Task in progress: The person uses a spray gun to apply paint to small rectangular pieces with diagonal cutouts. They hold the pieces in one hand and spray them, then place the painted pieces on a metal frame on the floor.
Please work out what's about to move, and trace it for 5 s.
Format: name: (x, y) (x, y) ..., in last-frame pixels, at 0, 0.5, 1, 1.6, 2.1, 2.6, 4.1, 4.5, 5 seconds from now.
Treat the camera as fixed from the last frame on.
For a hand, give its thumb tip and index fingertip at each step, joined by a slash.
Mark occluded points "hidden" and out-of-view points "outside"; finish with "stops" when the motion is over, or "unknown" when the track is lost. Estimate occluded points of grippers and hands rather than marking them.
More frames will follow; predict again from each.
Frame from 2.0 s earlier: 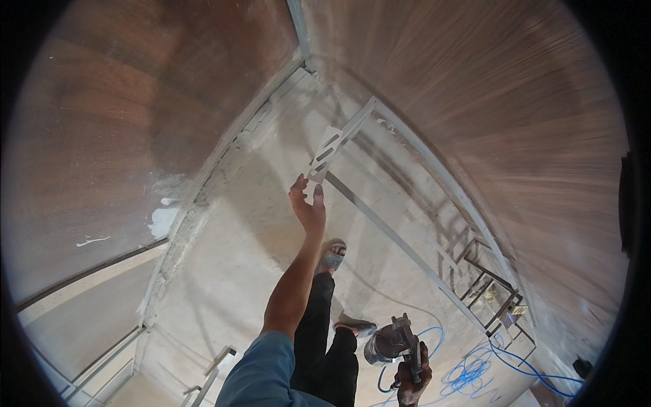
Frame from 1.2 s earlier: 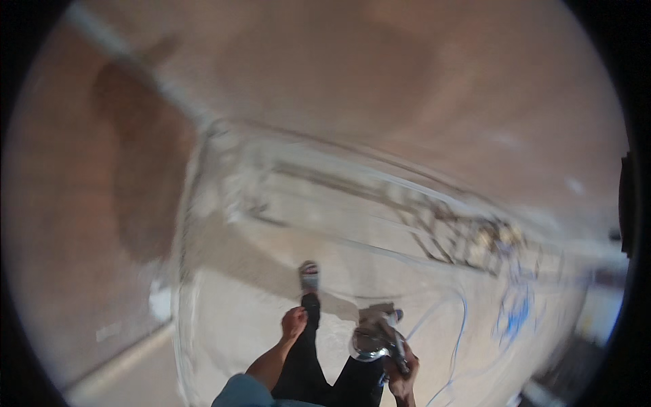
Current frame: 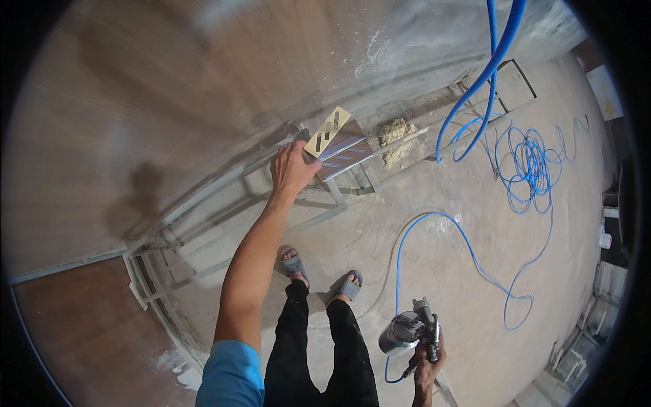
cream slotted rectangular piece: (328, 132) (309, 129) (162, 296) (143, 302) (148, 295) stops
metal spray gun: (411, 331) (372, 318) (314, 363) (157, 354) (148, 348) (145, 340) stops
left hand: (317, 162)/(303, 143) (290, 154)/(277, 138) (149, 334)/(138, 335) (127, 326)/(123, 328) (129, 322)/(126, 323) (129, 319)/(125, 320) stops
right hand: (423, 346)/(433, 325) (381, 334)/(393, 312) (324, 379)/(336, 355) (154, 361)/(154, 347) (148, 356)/(145, 345) (145, 350)/(142, 338) (146, 350)/(146, 339) stops

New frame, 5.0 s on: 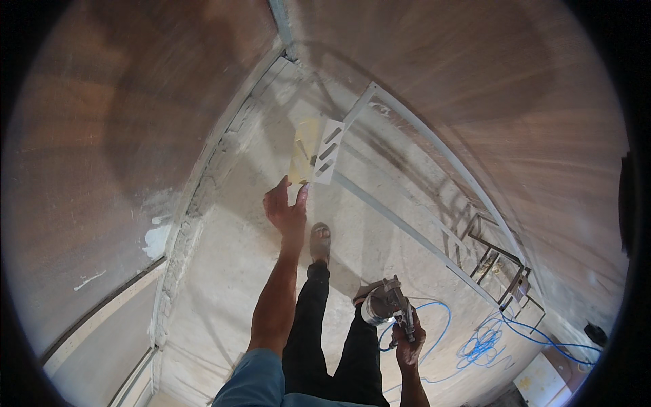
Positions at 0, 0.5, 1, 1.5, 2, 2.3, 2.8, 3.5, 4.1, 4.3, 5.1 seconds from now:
cream slotted rectangular piece: (305, 152) (385, 334) hidden hidden hidden hidden hidden hidden hidden hidden hidden
metal spray gun: (388, 304) outside hidden hidden hidden hidden hidden hidden hidden hidden hidden
left hand: (304, 185)/(287, 175) (363, 374)/(352, 359) unknown
right hand: (396, 326)/(404, 306) outside/(491, 405) unknown

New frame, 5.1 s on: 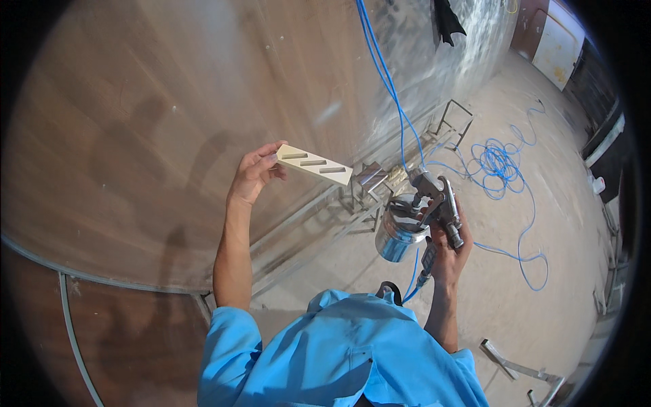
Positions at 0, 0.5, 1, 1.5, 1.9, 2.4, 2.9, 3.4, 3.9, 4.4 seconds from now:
cream slotted rectangular piece: (314, 164) (298, 214) (277, 240) (289, 251) (290, 247) (299, 242) (305, 231) (306, 222) (300, 216) (293, 206)
metal spray gun: (417, 214) (396, 217) (383, 231) (381, 233) (384, 233) (390, 234) (396, 238) (399, 235) (399, 233) (395, 230)
left hand: (273, 155)/(284, 144) (264, 199)/(283, 194) (256, 236)/(273, 231) (267, 244)/(282, 241) (276, 243)/(283, 235) (287, 237)/(297, 232) (292, 232)/(303, 222) (291, 226)/(306, 218) (286, 222)/(300, 212) (278, 217)/(295, 207)
right hand: (437, 223)/(449, 194) (416, 221)/(430, 194) (404, 233)/(416, 207) (400, 234)/(412, 212) (404, 233)/(414, 213) (411, 236)/(423, 213) (416, 238)/(429, 214) (419, 235)/(430, 213) (415, 235)/(427, 212) (411, 233)/(423, 211)

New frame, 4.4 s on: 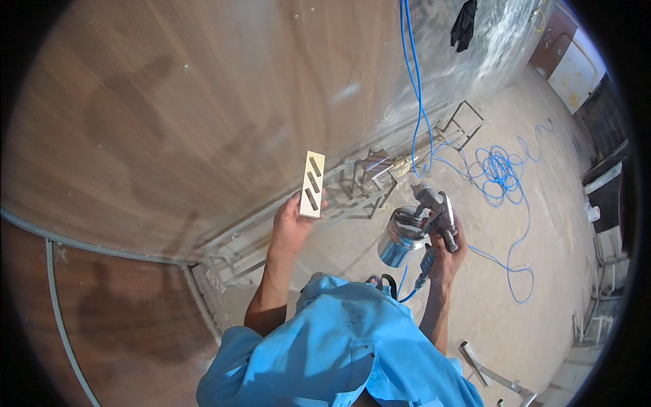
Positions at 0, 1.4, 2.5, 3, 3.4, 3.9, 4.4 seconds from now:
cream slotted rectangular piece: (312, 184) (340, 126) (344, 125) (356, 119) (366, 123) (357, 123) (329, 114)
metal spray gun: (417, 224) (426, 217) (438, 204) (445, 208) (446, 211) (463, 203) (433, 225)
left hand: (295, 194)/(313, 185) (321, 131)/(331, 128) (324, 131)/(333, 134) (335, 124)/(342, 126) (345, 126)/(352, 128) (335, 129)/(349, 129) (310, 126)/(326, 121)
right hand: (434, 230)/(446, 209) (440, 237)/(451, 198) (451, 234)/(461, 191) (455, 236)/(469, 197) (457, 242)/(466, 202) (470, 229)/(485, 195) (454, 254)/(456, 211)

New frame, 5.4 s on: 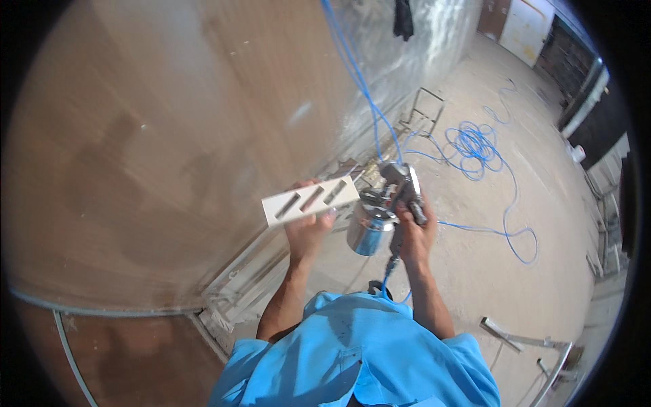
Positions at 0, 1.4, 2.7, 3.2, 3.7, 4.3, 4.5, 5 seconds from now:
cream slotted rectangular piece: (310, 200) (444, 225) (353, 146) (355, 147) (372, 124) (452, 102) (467, 97) (480, 71)
metal spray gun: (384, 206) (425, 192) (430, 227) (443, 207) (450, 212) (516, 198) (526, 188) (533, 126)
left hand: (330, 212)/(305, 183) (436, 243)/(432, 214) (348, 164)/(343, 138) (349, 169)/(343, 142) (370, 143)/(357, 119) (454, 124)/(432, 96) (468, 118)/(452, 91) (480, 82)/(472, 65)
right hand: (399, 206)/(409, 183) (450, 194)/(452, 180) (466, 240)/(463, 209) (469, 226)/(474, 196) (496, 220)/(491, 189) (551, 203)/(541, 184) (558, 190)/(549, 175) (555, 124)/(550, 116)

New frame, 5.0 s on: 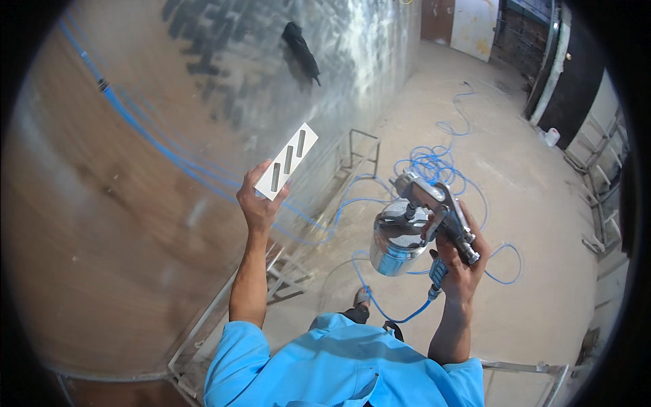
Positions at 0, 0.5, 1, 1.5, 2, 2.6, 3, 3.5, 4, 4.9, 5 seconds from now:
cream slotted rectangular piece: (287, 161) (359, 85) (358, 153) (339, 113) (318, 113) (355, 134) (340, 248) outside outside outside outside
metal spray gun: (415, 224) (460, 139) (468, 90) (372, 24) (279, 36) (269, 41) (269, 41) (269, 41) hidden hidden hidden
left hand: (288, 183)/(265, 161) (359, 99)/(344, 88) (365, 156)/(356, 157) (348, 117)/(335, 118) (330, 113)/(318, 117) (364, 129)/(360, 142) (353, 238)/(348, 262) outside outside outside outside
right hand: (445, 241)/(450, 203) (488, 121)/(479, 117) (479, 76)/(476, 76) (383, 5)/(381, 4) (287, 8)/(284, 9) (295, 18)/(292, 19) (317, 185)/(321, 196) (308, 368)/(310, 368) (221, 397)/(225, 394) outside outside

